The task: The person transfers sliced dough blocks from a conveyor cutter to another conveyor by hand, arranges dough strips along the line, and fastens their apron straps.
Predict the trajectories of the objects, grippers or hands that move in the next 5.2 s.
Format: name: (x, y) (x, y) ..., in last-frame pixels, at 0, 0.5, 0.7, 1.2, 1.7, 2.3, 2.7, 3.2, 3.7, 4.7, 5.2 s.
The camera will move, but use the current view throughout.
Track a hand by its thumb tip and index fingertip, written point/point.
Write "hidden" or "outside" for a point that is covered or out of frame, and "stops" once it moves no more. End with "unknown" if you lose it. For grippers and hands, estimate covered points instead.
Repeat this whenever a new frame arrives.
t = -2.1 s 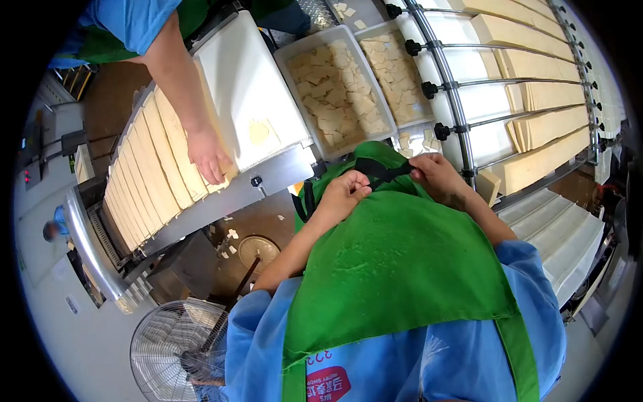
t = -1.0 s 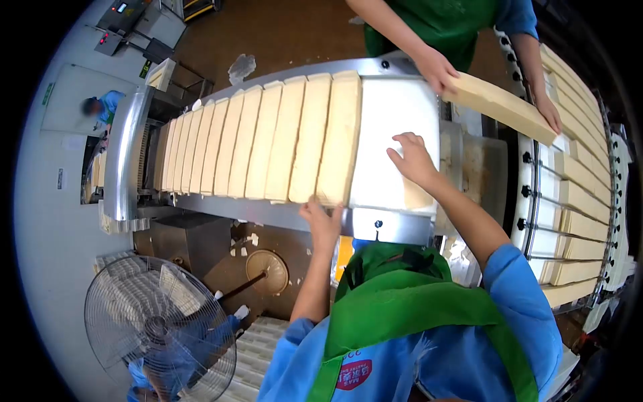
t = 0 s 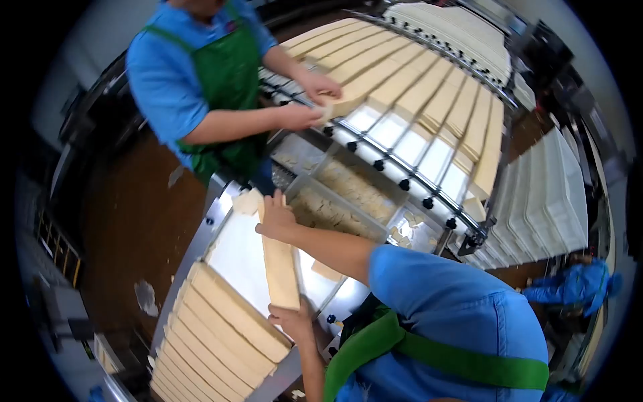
long stack of dough strips: (280, 256) (428, 181) (434, 173) (443, 161) (460, 150) (456, 152) (453, 151) (447, 143) stops
left hand: (304, 300)/(271, 303) (425, 227)/(407, 198) (436, 217)/(419, 188) (445, 197)/(429, 172) (449, 187)/(436, 164) (447, 186)/(432, 166) (439, 190)/(430, 164) (374, 226)/(360, 214) (345, 265)/(328, 272) (276, 358)/(259, 374) (271, 344)/(249, 360)
right hand: (258, 227)/(269, 197) (438, 146)/(448, 146) (439, 139)/(443, 142) (445, 135)/(448, 135) (475, 212)/(479, 197) (481, 191)/(483, 173) (456, 181)/(462, 158) (430, 178)/(423, 174) (419, 176)/(416, 161) (415, 172)/(425, 155) (223, 299)/(211, 280)

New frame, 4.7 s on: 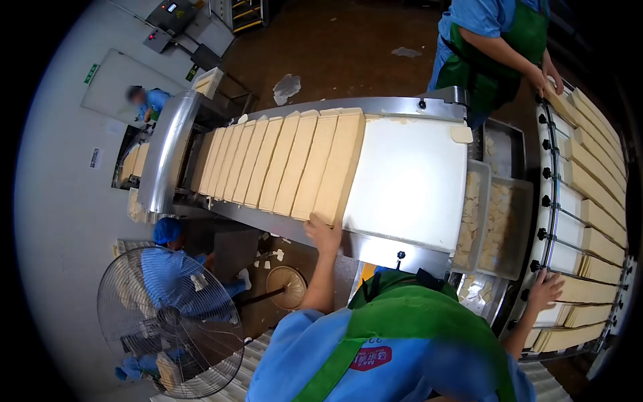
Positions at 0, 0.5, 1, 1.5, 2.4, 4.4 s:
long stack of dough strips: (342, 169) (341, 162) (360, 167) (480, 196) (566, 258) hidden
left hand: (335, 223)/(310, 214) (350, 212)/(320, 200) (353, 221)/(330, 199) (432, 216)/(427, 187) (549, 265)/(562, 242) (353, 290)/(373, 290)
right hand: (544, 272)/(560, 274) (368, 150)/(378, 132) (362, 130)/(380, 116) (504, 182)/(528, 191) (582, 257)/(586, 265) (562, 246)/(570, 248)

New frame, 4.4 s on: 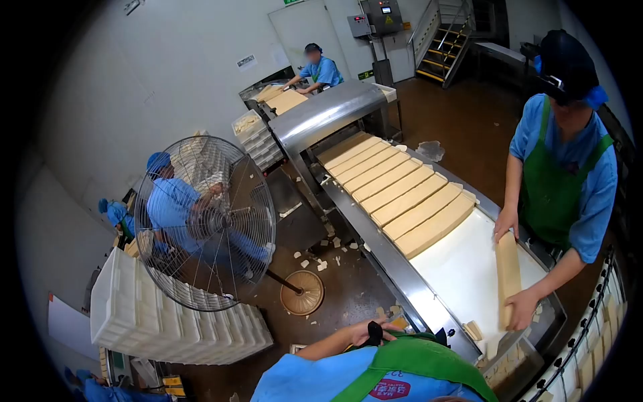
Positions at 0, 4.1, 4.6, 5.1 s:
left hand: (385, 317)/(398, 329) (372, 255)/(406, 270) (352, 264)/(381, 279) (355, 290)/(355, 290)
right hand: (543, 401)/outside (539, 380)/(549, 383) (406, 299)/(406, 296) (412, 279)/(410, 271)

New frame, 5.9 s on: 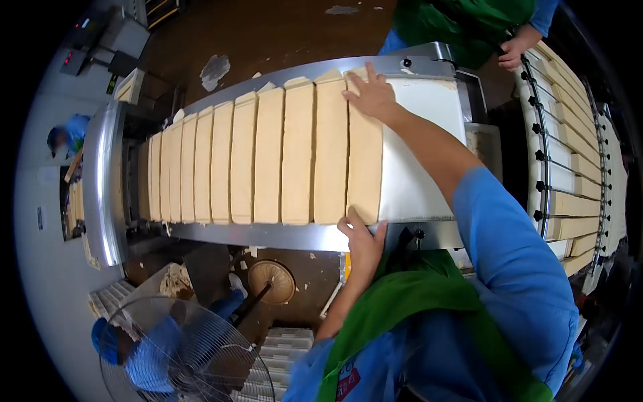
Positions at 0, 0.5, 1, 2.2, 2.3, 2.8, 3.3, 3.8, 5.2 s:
long stack of dough strips: (365, 151) (421, 144) (522, 159) (570, 182) (570, 182) (570, 182) hidden hidden hidden
long stack of dough strips: (297, 151) (297, 151) (297, 151) (297, 151) (297, 151) (297, 151) (344, 149) (393, 152) (547, 243)
left hand: (383, 222)/(351, 209) (402, 203)/(373, 181) (481, 185)/(480, 150) (528, 202)/(530, 178) (512, 207)/(515, 187) (358, 231)/(322, 230) (358, 217)/(321, 210) (382, 212)/(351, 190) (543, 263)/(549, 253)
right hand: (347, 93)/(357, 71) (419, 97)/(437, 90) (539, 147)/(548, 156) (572, 173)/(580, 154) (559, 172)/(559, 159) (447, 222)/(439, 210) (334, 111)/(343, 86) (395, 102)/(415, 83) (570, 234)/(570, 237)

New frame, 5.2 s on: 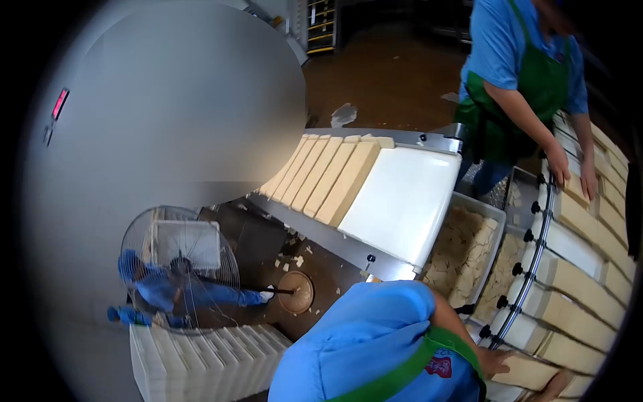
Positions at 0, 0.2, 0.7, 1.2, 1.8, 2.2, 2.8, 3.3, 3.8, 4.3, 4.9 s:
long stack of dough strips: (350, 183) (350, 183) (350, 183) (353, 179) (350, 181) (371, 187) (468, 213) (561, 237) (582, 252) (575, 310) (575, 310)
long stack of dough strips: (330, 180) (330, 180) (330, 180) (330, 180) (330, 180) (330, 180) (330, 180) (330, 180) (330, 180) (330, 180) (374, 192)
left hand: (489, 375)/(505, 368) (495, 374)/(510, 370) (466, 267)/(471, 237) (346, 226)/(327, 212) (347, 222)/(330, 207) (353, 227)/(341, 204) (419, 230)/(418, 197) (525, 231)/(539, 205) (552, 244)/(570, 233) (473, 230)/(473, 203) (346, 232)/(327, 216)
right hand: (564, 373)/(564, 379) (568, 375)/(566, 382) (523, 261)/(532, 252) (392, 175)/(404, 159) (361, 153)/(373, 138) (388, 162)/(411, 153) (509, 215)/(533, 223) (591, 244)/(597, 261) (593, 253)/(604, 258) (531, 249)/(541, 239) (397, 189)/(407, 175)

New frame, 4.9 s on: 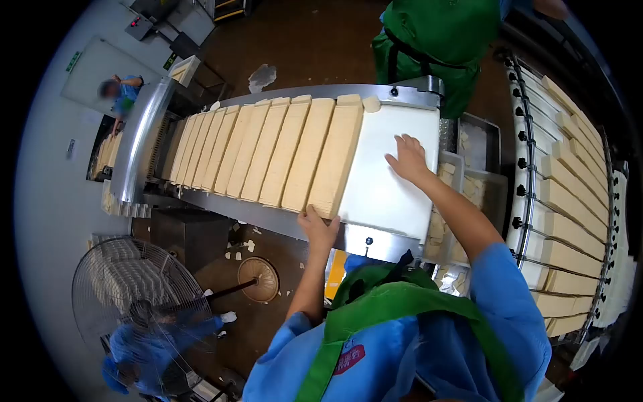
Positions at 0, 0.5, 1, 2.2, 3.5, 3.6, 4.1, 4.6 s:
long stack of dough strips: (337, 159) (346, 163) (392, 173) (509, 331) (530, 330) stops
small thin dough scrap: hidden hidden hidden (552, 330) (568, 343) (561, 341) (504, 268) (489, 238)
left hand: (335, 218)/(306, 205) (338, 214)/(311, 196) (372, 209)/(350, 184) (487, 352)/(509, 337) (504, 337)/(520, 332) (502, 335)/(518, 330) (500, 269)/(516, 249) (476, 235)/(484, 206)
right hand: (389, 157)/(395, 139) (334, 117)/(348, 97) (407, 136)/(438, 128) (546, 320)/(543, 327) (570, 347)/(570, 345) (565, 344)/(564, 341) (504, 331)/(515, 328) (555, 309)/(564, 315)

